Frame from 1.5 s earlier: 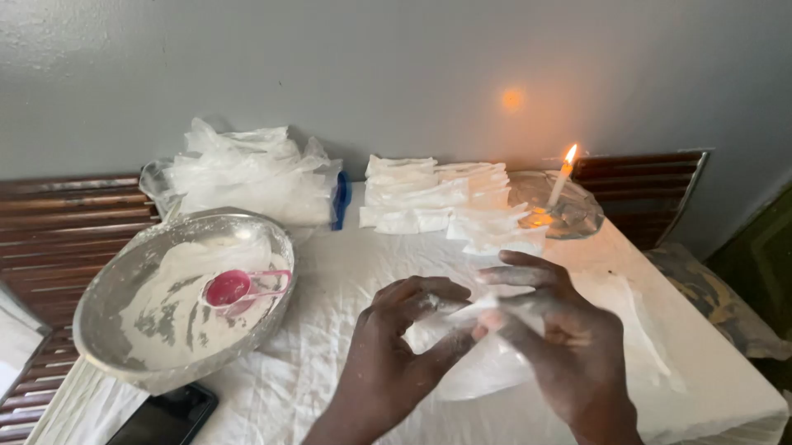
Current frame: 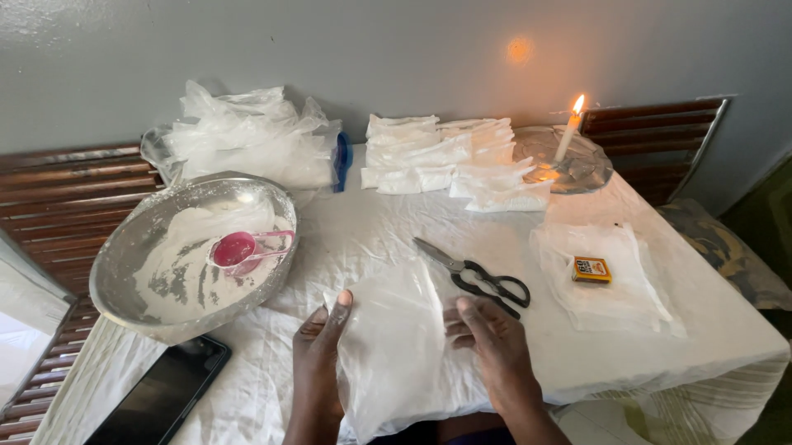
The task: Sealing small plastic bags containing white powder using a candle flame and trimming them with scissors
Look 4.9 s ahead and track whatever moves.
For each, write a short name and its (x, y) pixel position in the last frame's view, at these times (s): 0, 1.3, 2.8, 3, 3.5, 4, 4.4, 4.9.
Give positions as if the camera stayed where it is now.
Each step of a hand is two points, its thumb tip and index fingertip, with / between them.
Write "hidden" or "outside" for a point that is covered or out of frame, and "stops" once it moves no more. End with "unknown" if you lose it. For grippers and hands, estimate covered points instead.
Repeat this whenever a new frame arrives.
clear plastic bag with white powder: (390, 344) (507, 316) (581, 288) (727, 269) (731, 224) (590, 265) (600, 286) (597, 264)
yellow matchbox: (592, 269) (592, 269) (592, 269) (592, 269) (594, 214) (565, 212) (592, 224) (608, 252)
left hand: (351, 294)/(354, 314) (514, 335)/(495, 315) (474, 239)/(477, 223) (559, 255)/(548, 232) (595, 238)/(579, 214) (562, 232)/(557, 209) (589, 245)/(587, 215) (595, 267)/(603, 247)

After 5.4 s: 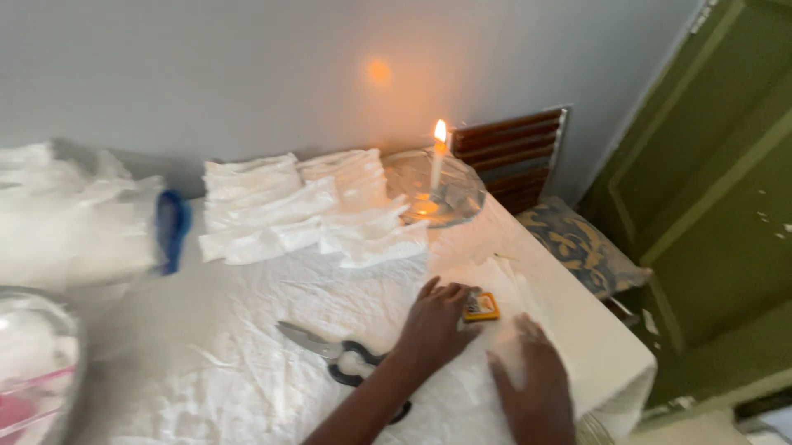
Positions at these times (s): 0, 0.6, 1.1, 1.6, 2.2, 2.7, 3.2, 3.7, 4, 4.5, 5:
yellow matchbox: (480, 305) (462, 305) stops
clear plastic bag with white powder: outside outside outside (14, 126) (193, 250) (199, 303) (196, 300) (185, 303) (174, 304) (177, 303) (244, 319)
left hand: (478, 328)/(477, 290) (213, 286)/(198, 277) (194, 278)/(202, 278) (178, 277)/(192, 282) (211, 271)/(205, 297) (170, 283)/(185, 300) (151, 285)/(145, 336) (144, 296)/(163, 299) (149, 295)/(169, 301) (154, 293)/(174, 290) (208, 290)/(203, 319)
right hand: (493, 358)/(520, 319) (166, 223)/(173, 201) (38, 151)/(33, 130) (84, 105)/(117, 110) (225, 238)/(230, 216) (270, 252)/(279, 246) (249, 270)/(270, 235) (248, 294)/(241, 289) (213, 340)/(188, 322) (201, 351)/(204, 342) (264, 259)/(277, 271)

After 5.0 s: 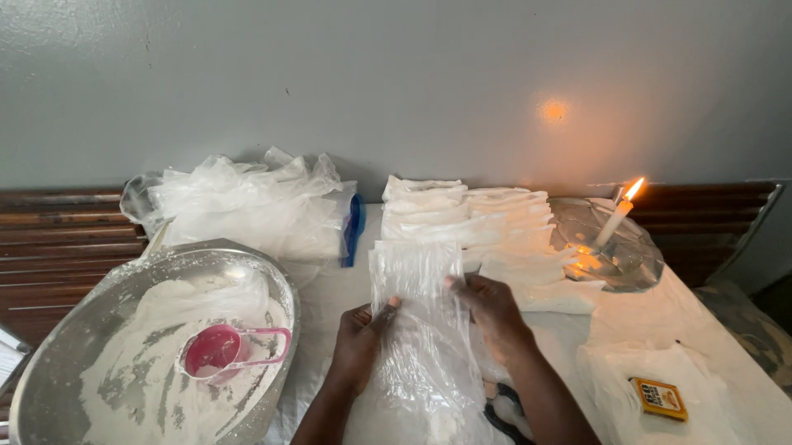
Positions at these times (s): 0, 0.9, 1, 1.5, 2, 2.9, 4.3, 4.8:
clear plastic bag with white powder: (423, 336) (433, 358) (440, 359) (438, 363) (426, 365) (431, 370) (446, 372) (600, 290)
left hand: (398, 300)/(388, 325) (380, 298)/(386, 299) (378, 299)/(389, 297) (383, 304)/(383, 304) (386, 305)/(377, 313) (387, 310)/(378, 297) (402, 308)/(404, 301) (556, 245)/(554, 243)
right hand: (446, 284)/(453, 299) (462, 289)/(450, 278) (465, 289)/(452, 277) (484, 269)/(467, 285) (463, 301)/(470, 299) (467, 302)/(463, 294) (488, 305)/(484, 294) (663, 257)/(654, 251)

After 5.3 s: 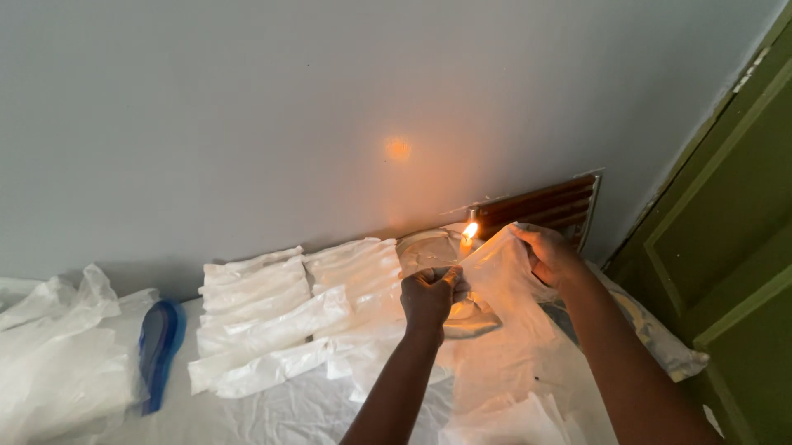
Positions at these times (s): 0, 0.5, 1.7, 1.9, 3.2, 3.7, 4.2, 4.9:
clear plastic bag with white powder: (497, 278) (491, 259) (480, 277) (480, 286) (479, 283) (486, 285) (522, 330) (530, 335)
left hand: (458, 268)/(459, 274) (456, 256)/(456, 265) (440, 281)/(443, 286) (440, 290)/(443, 294) (440, 295)/(445, 301) (445, 299)/(448, 305) (508, 278)/(501, 273) (522, 300)/(516, 296)
right hand: (511, 226)/(515, 236) (490, 217)/(492, 222) (481, 231)/(477, 235) (490, 244)/(486, 246) (475, 234)/(472, 238) (493, 237)/(487, 237) (512, 263)/(512, 267) (524, 261)/(522, 271)

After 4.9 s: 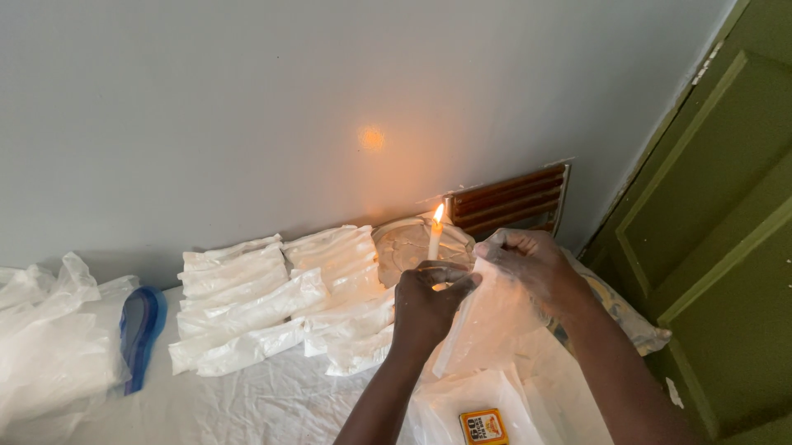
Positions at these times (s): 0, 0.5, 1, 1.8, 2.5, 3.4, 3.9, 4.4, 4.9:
clear plastic bag with white powder: (489, 315) (489, 312) (484, 323) (463, 323) (459, 284) (452, 251) (457, 246) (468, 243) (475, 238)
left hand: (479, 281)/(474, 278) (465, 300)/(460, 299) (449, 296)/(447, 308) (436, 284)/(436, 288) (420, 249)/(417, 259) (414, 233)/(413, 245) (424, 232)/(422, 241) (431, 232)/(432, 238) (438, 231)/(440, 236)
right hand: (485, 246)/(484, 256) (497, 241)/(508, 257) (496, 279)/(484, 255) (484, 288)/(481, 286) (486, 245)/(480, 249) (466, 216)/(467, 221) (467, 209)/(474, 216) (475, 204)/(481, 210) (485, 203)/(490, 209)

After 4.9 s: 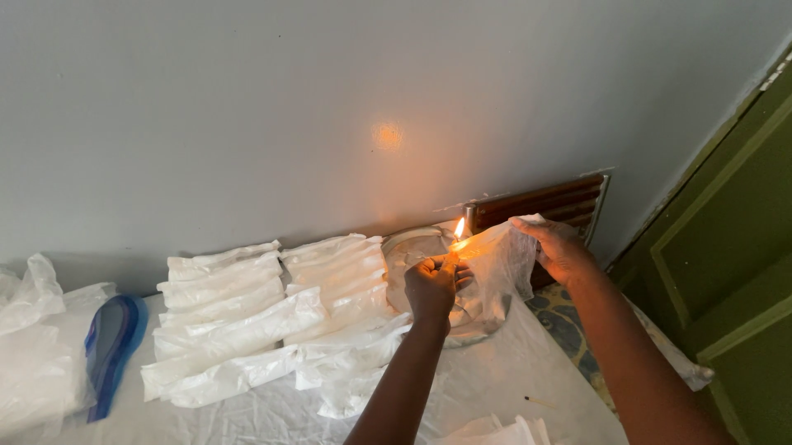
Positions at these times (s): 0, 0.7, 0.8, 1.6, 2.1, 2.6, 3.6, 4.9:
clear plastic bag with white powder: (499, 263) (506, 258) (507, 257) (485, 284) (466, 404) outside (410, 439) (477, 281)
left hand: (455, 253)/(458, 259) (462, 250)/(467, 258) (463, 249)/(469, 258) (422, 286)/(430, 290) outside/(333, 344) outside (388, 371)/(385, 376) (456, 258)/(451, 266)
right hand: (512, 222)/(517, 229) (523, 218)/(523, 218) (526, 217)/(524, 217) (514, 239)/(506, 241) (497, 336)/(485, 322) outside (452, 379)/(454, 384) (485, 229)/(483, 242)

